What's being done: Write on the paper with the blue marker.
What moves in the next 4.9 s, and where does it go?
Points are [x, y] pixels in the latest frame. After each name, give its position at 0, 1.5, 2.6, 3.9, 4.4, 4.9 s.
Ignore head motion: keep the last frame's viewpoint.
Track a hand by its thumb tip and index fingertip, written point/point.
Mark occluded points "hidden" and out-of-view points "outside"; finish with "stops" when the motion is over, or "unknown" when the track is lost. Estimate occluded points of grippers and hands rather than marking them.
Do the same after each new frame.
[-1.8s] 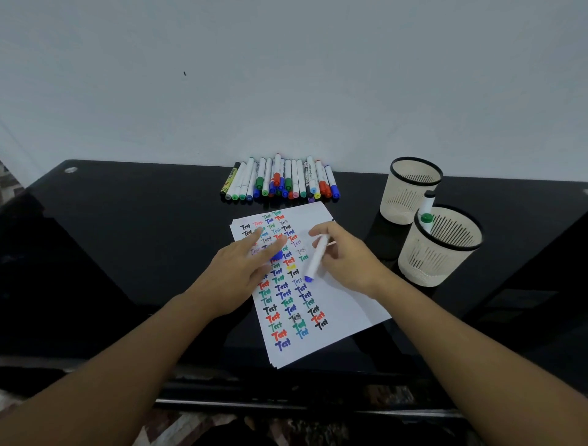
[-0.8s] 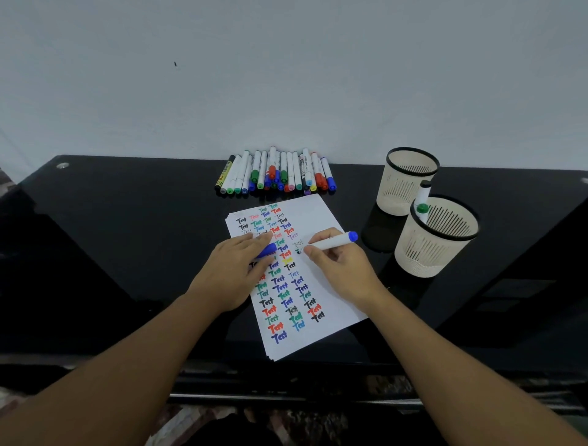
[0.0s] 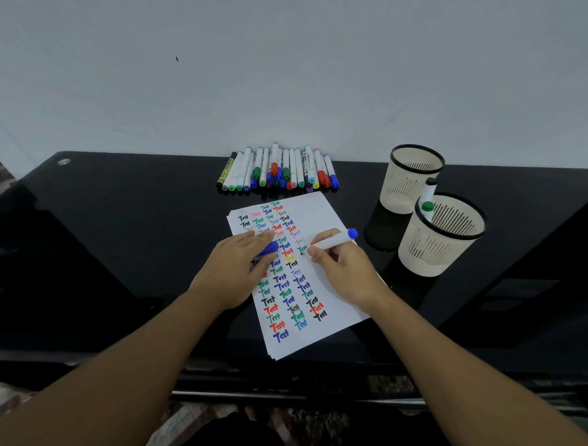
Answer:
white marker with blue end: [332, 242] [338, 239] [336, 241] [310, 243] [295, 250] [307, 232]
blue marker cap: [269, 248] [269, 248] [269, 248] [266, 243] [270, 248] [291, 221]
left hand: [271, 254]/[270, 229] [271, 254]/[271, 229] [272, 254]/[271, 227] [260, 250]/[262, 233] [263, 255]/[266, 235] [278, 259]/[264, 231]
right hand: [310, 246]/[309, 247] [316, 244]/[316, 246] [316, 243]/[315, 245] [307, 247]/[298, 234] [287, 249]/[281, 233] [303, 233]/[283, 200]

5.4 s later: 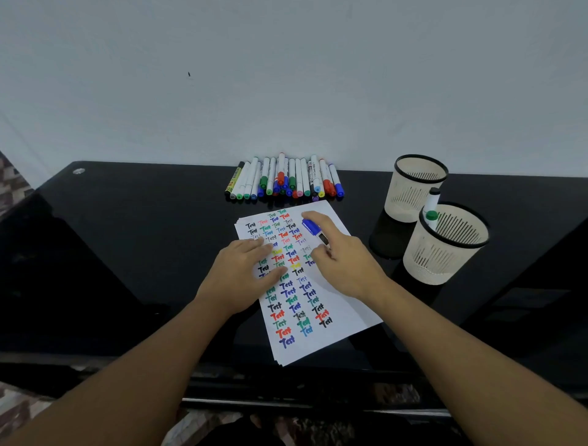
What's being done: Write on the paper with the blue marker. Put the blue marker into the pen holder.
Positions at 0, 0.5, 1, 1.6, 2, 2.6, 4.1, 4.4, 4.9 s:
white marker with blue end: [323, 239] [327, 245] [364, 246] [474, 197] [436, 218] [436, 227] stops
blue marker cap: [311, 227] [311, 255] [351, 267] [455, 224] hidden hidden hidden hidden hidden
white marker with blue end: [336, 179] [336, 179] [336, 179] [336, 179] [336, 179] [336, 179] [346, 197] [343, 213] [337, 238]
blue marker cap: [340, 190] [340, 190] [340, 190] [340, 190] [340, 190] [340, 190] [354, 182] [340, 207] [317, 246]
left hand: [285, 267]/[272, 240] [300, 286]/[283, 236] [301, 296]/[285, 247] [299, 296]/[282, 248] [299, 297]/[280, 248] [275, 265]/[256, 234] stops
right hand: [318, 241]/[306, 209] [322, 247]/[325, 241] [354, 248]/[359, 250] [469, 195]/[476, 206] [431, 212]/[452, 201] [345, 223]/[341, 222] [350, 182]/[351, 175] [308, 218]/[299, 198] [303, 247]/[300, 225]

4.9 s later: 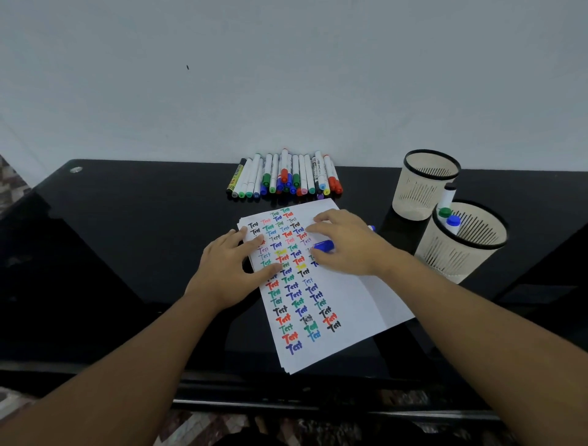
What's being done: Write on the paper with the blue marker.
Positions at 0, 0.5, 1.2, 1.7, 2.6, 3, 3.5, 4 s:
white marker with blue end: [345, 238] [338, 233] [299, 249] [336, 252] [359, 249] [353, 256] [349, 258] [348, 259]
blue marker cap: [323, 246] [317, 234] [273, 253] stops
left hand: [279, 264]/[262, 235] [279, 265]/[263, 233] [268, 260]/[267, 245] [274, 262]/[270, 220] [291, 284]/[292, 254] stops
right hand: [309, 248]/[305, 224] [323, 236]/[312, 223] [275, 251]/[272, 248] [330, 233]/[309, 229] [330, 251]/[333, 263] [329, 259]/[331, 265] [326, 261]/[325, 267] [325, 261]/[328, 266]

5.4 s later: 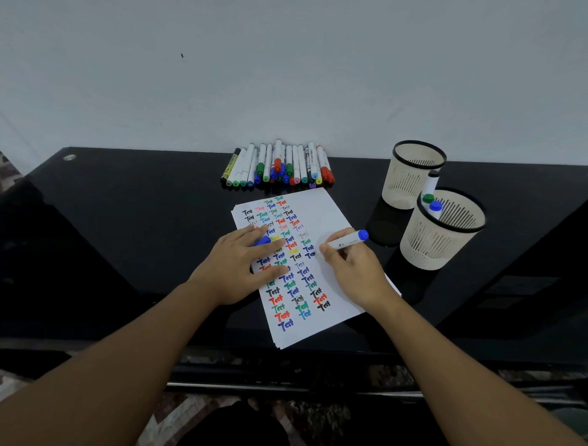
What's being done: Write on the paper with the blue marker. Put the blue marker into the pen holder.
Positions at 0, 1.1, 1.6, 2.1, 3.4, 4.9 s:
white marker with blue end: [345, 241] [344, 244] [334, 236] [314, 240] [317, 234] [401, 176]
blue marker cap: [263, 241] [261, 244] [263, 242] [266, 241] [302, 223] [379, 194]
left hand: [282, 266]/[282, 238] [269, 251]/[259, 230] [262, 247]/[263, 235] [263, 247]/[264, 233] [290, 263]/[274, 233] [296, 270]/[276, 233]
right hand: [323, 243]/[327, 253] [331, 242]/[324, 234] [324, 232]/[319, 220] [311, 243]/[304, 231] [310, 234]/[294, 203] [387, 178]/[390, 191]

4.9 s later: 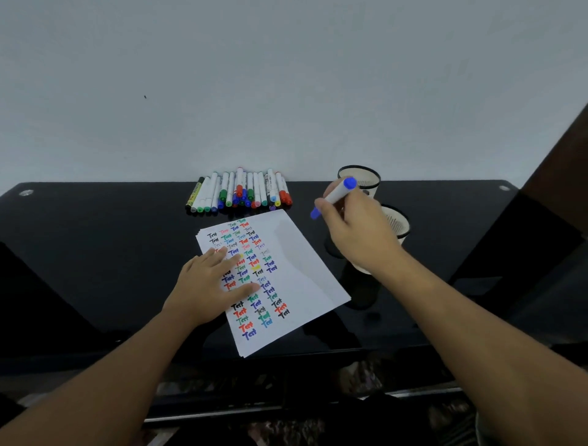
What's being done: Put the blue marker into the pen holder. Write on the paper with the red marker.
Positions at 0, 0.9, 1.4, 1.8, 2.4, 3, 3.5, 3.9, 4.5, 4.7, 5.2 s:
white marker with blue end: [334, 197] [363, 217] [365, 222] [366, 227] stops
white marker with red end: [283, 189] [283, 189] [283, 189] [283, 189] [279, 188] [292, 192] [299, 193] [303, 199] [267, 241] [263, 246] [261, 248]
red marker cap: [287, 199] [287, 199] [287, 199] [287, 199] [284, 198] [296, 202] [300, 196] [304, 191] [249, 238] [242, 247] [242, 250]
left hand: [255, 285]/[237, 253] [255, 286]/[237, 253] [248, 278]/[232, 247] [241, 269]/[225, 238] [239, 266]/[226, 237] [239, 266]/[227, 237] [239, 266]/[227, 237] [239, 266]/[226, 237] [236, 264]/[223, 236] [233, 264]/[222, 237] [230, 263]/[225, 237]
right hand: [321, 199]/[325, 209] [367, 205]/[379, 205] [315, 203]/[317, 207] [290, 220]/[289, 210] [281, 203]/[276, 187] [286, 206]/[292, 200] [295, 206]/[300, 203] [300, 192]/[304, 187] [249, 241]/[251, 236] [247, 247]/[246, 243] [241, 253]/[246, 252]

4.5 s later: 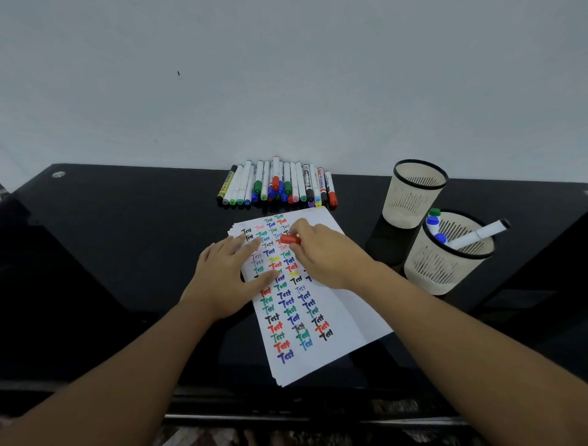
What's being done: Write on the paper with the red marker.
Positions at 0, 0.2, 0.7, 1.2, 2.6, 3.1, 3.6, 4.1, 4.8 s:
white marker with red end: [311, 245] [306, 251] [303, 252] [297, 258] [339, 243] [355, 273] [350, 273] [347, 272] [352, 273]
red marker cap: [289, 239] [282, 249] [281, 252] [273, 259] [269, 259] stops
left hand: [275, 270]/[260, 235] [271, 269]/[259, 236] [267, 267]/[262, 237] [264, 268]/[264, 240] [290, 289]/[289, 256] stops
right hand: [290, 244]/[291, 237] [287, 250]/[285, 244] [280, 256]/[285, 255] [274, 259]/[281, 259] [326, 248]/[324, 257] [328, 270]/[327, 274] [327, 272]/[326, 277] [326, 273]/[326, 285] [327, 274]/[328, 287]

